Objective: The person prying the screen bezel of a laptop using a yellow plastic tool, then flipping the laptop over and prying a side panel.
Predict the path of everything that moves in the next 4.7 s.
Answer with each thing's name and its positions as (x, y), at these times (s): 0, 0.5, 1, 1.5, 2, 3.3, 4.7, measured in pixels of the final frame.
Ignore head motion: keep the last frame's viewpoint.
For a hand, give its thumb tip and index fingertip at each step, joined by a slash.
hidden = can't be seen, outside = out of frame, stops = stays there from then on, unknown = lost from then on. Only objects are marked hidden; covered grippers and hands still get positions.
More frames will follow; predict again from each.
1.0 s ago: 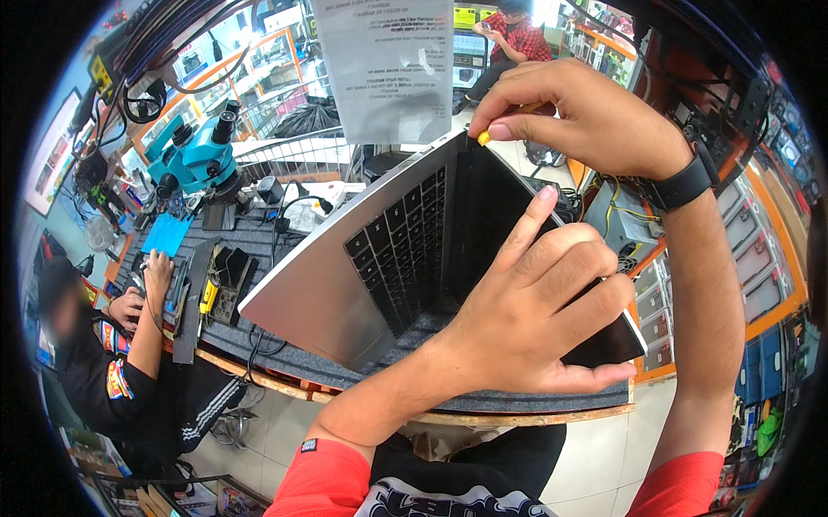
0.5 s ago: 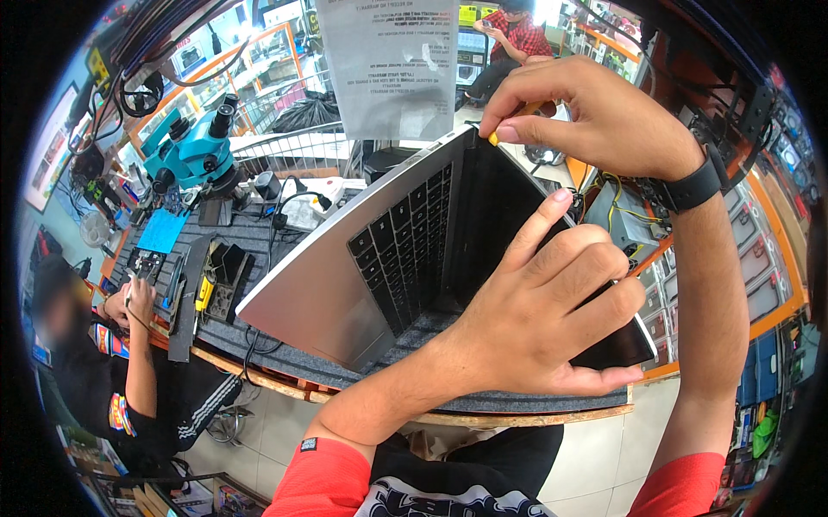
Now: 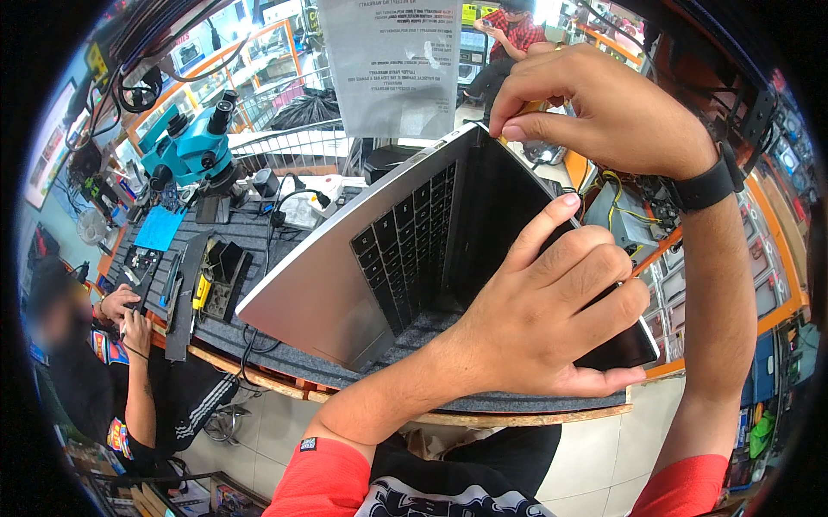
open silver laptop: (440, 252) (441, 251) (441, 250) (442, 252) (446, 255) (468, 270) (468, 271)
yellow plastic pry tool: (502, 138) (506, 143) hidden hidden hidden hidden (664, 359)
left hand: (627, 370)/(631, 297) (627, 369)/(631, 299) (628, 371)/(630, 296) (624, 370)/(627, 296) (500, 205)/(509, 125) (563, 263)/(559, 177) (609, 355)/(621, 297)
right hand: (510, 131)/(506, 121) (515, 137)/(513, 129) (521, 141)/(519, 132) (539, 152)/(536, 140) (539, 150)/(537, 134) (620, 256)/(625, 238) (644, 358)/(641, 319)

